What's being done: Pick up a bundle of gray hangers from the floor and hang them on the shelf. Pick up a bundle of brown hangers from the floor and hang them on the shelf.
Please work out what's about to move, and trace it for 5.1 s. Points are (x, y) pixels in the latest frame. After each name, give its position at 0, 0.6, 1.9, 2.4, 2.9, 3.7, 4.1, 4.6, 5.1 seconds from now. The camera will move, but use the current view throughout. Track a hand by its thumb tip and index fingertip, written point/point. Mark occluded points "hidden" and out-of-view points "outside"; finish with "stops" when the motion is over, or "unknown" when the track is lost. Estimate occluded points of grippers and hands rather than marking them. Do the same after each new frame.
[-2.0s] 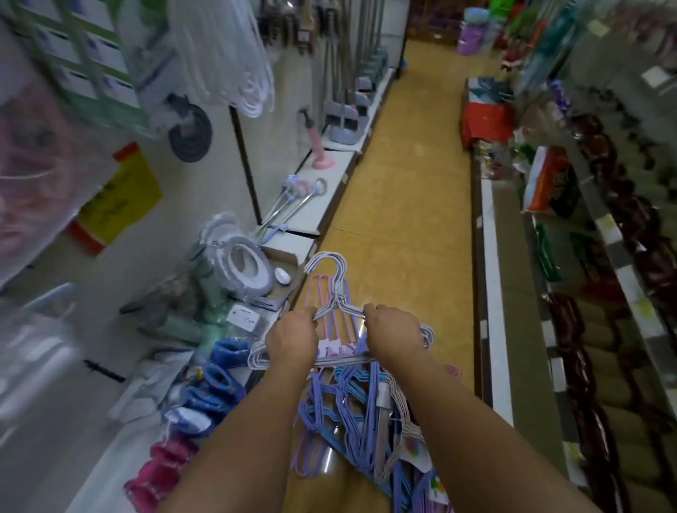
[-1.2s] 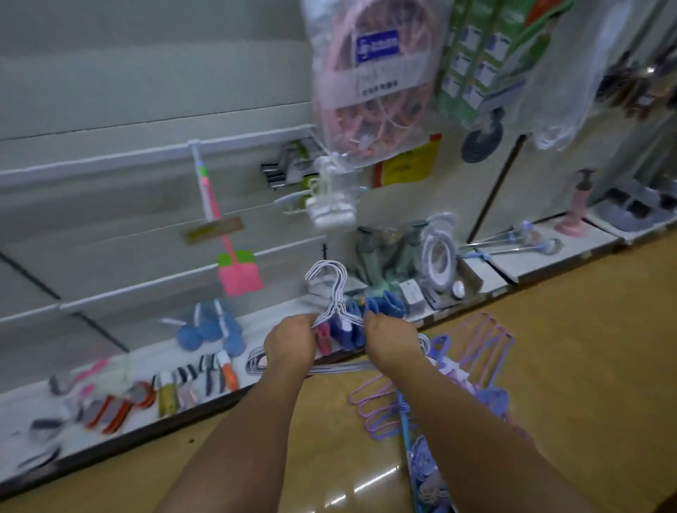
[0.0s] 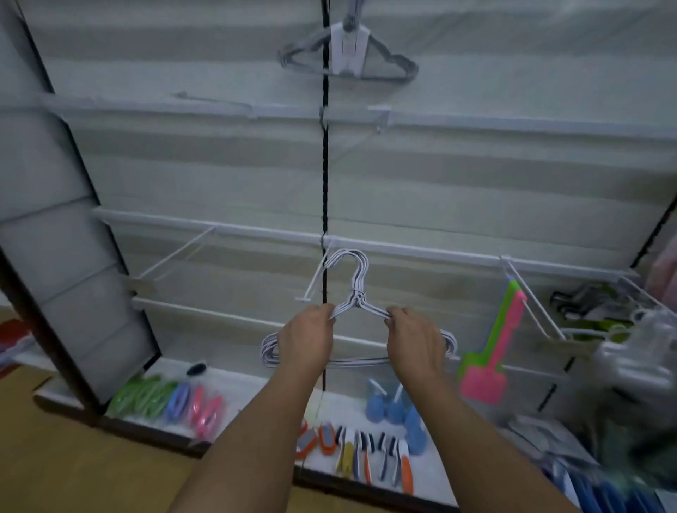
bundle of gray hangers: (358, 320) (355, 159) (362, 15) (346, 38) (350, 45) (350, 46) (346, 50) (346, 50) hidden
left hand: (331, 312)/(334, 307) (328, 148)/(328, 139) (326, 13)/outside (314, 20)/(322, 13) (320, 32)/(327, 23) (336, 63)/(323, 27) (333, 110)/(327, 91) (351, 208)/(349, 200) (376, 310)/(380, 303)
right hand: (392, 316)/(389, 310) (394, 158)/(393, 154) (392, 4)/(389, 17) (369, 26)/(366, 35) (370, 41)/(366, 43) (386, 65)/(389, 35) (402, 111)/(407, 91) (400, 218)/(405, 209) (419, 349)/(426, 343)

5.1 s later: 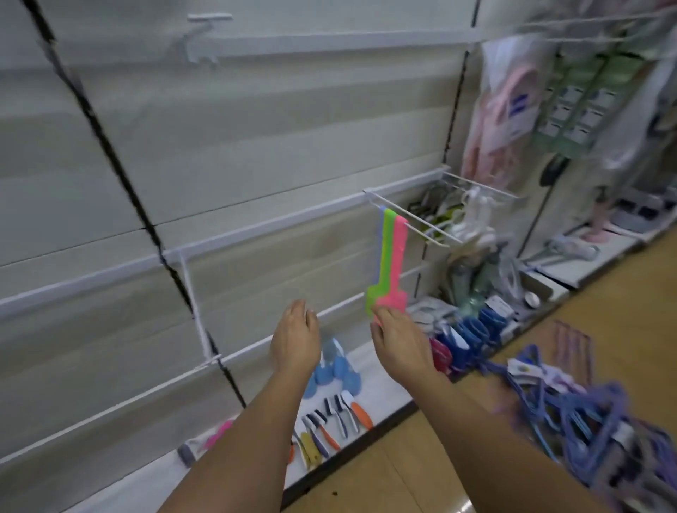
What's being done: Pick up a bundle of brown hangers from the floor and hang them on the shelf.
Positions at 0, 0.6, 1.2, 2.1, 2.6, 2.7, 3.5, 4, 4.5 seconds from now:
bundle of brown hangers: (633, 463) (633, 463) (633, 463) (633, 463) (648, 466) (640, 469) (645, 481) (660, 481) outside
left hand: (305, 308)/(300, 297) (544, 341)/(536, 338) outside outside (647, 463)/(642, 451) (641, 470)/(636, 459) (676, 476)/(665, 491) (650, 451)/(651, 442) (666, 455)/(675, 439)
right hand: (375, 322)/(372, 310) (646, 395)/(637, 389) outside outside outside (671, 498)/(671, 503) (640, 490)/(667, 502) (671, 493)/outside outside

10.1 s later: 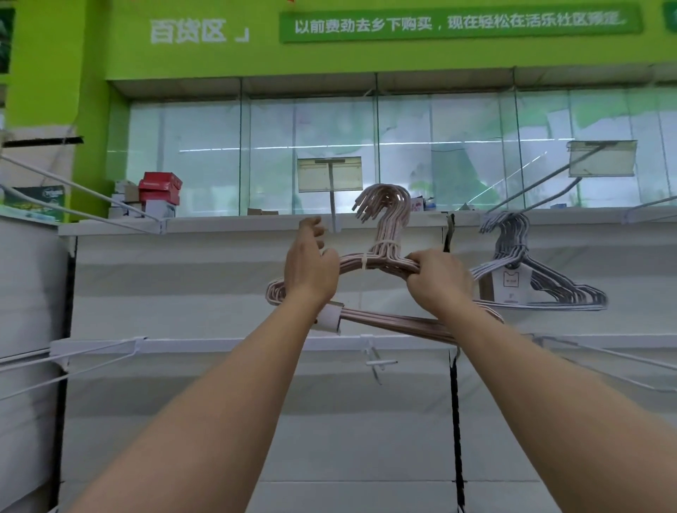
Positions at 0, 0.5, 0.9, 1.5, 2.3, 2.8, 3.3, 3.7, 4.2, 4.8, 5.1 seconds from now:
bundle of brown hangers: (381, 277) (375, 296) (355, 297) (346, 287) (345, 271) (342, 267) (340, 286) stops
left hand: (325, 250)/(321, 216) (341, 203)/(346, 220) (342, 203)/(338, 211) (332, 199)/(336, 199) (328, 180)/(332, 181) (331, 173)/(338, 177) (323, 236)/(303, 225) (324, 272)/(318, 275) (323, 272)/(317, 274) (325, 271)/(321, 271) (318, 290)/(315, 270)
right hand: (416, 270)/(404, 270) (405, 283)/(393, 266) (385, 284)/(372, 262) (378, 274)/(362, 256) (371, 257)/(361, 242) (364, 254)/(356, 245) (360, 280)/(356, 276) (364, 274)/(377, 272) (359, 275)/(373, 293) (360, 277)/(370, 287) (372, 291)/(381, 275)

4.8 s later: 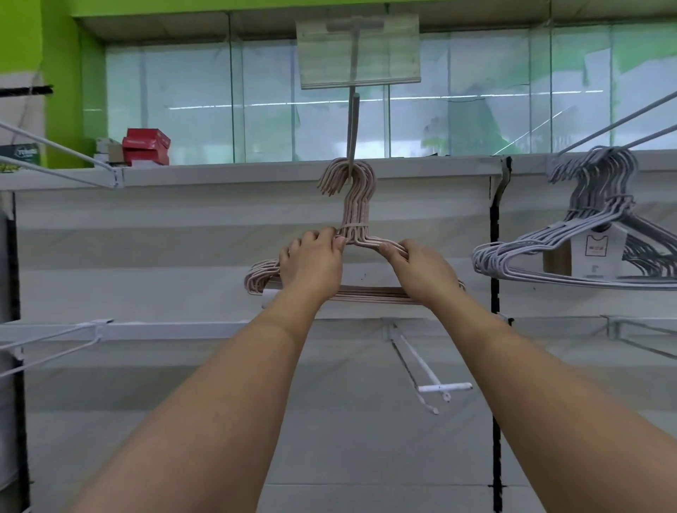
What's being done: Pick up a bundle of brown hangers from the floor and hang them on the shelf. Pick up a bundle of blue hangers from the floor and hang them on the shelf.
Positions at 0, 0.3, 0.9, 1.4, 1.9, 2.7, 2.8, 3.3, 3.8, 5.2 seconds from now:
bundle of brown hangers: (354, 254) (358, 253) (350, 271) stops
left hand: (337, 235)/(331, 235) (328, 260)/(324, 234) (322, 418)/(310, 394) outside outside unknown
right hand: (384, 242)/(396, 255) (404, 262)/(413, 240) (463, 410)/(463, 386) outside unknown

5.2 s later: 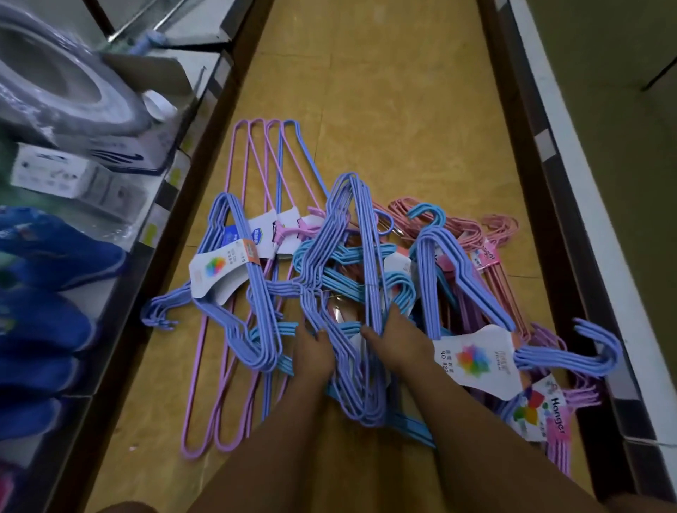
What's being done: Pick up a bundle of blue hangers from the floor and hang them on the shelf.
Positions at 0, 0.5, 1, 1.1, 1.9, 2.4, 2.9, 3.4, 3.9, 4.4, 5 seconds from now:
bundle of blue hangers: (341, 296) (340, 288) (331, 246) (348, 229) hidden hidden hidden hidden hidden hidden hidden
left hand: (321, 327)/(310, 321) (348, 332)/(336, 332) (345, 294)/(368, 296) (364, 281)/(378, 282) unknown
right hand: (360, 323)/(395, 297) (363, 316)/(396, 298) (358, 271)/(383, 251) (373, 258)/(399, 236) unknown

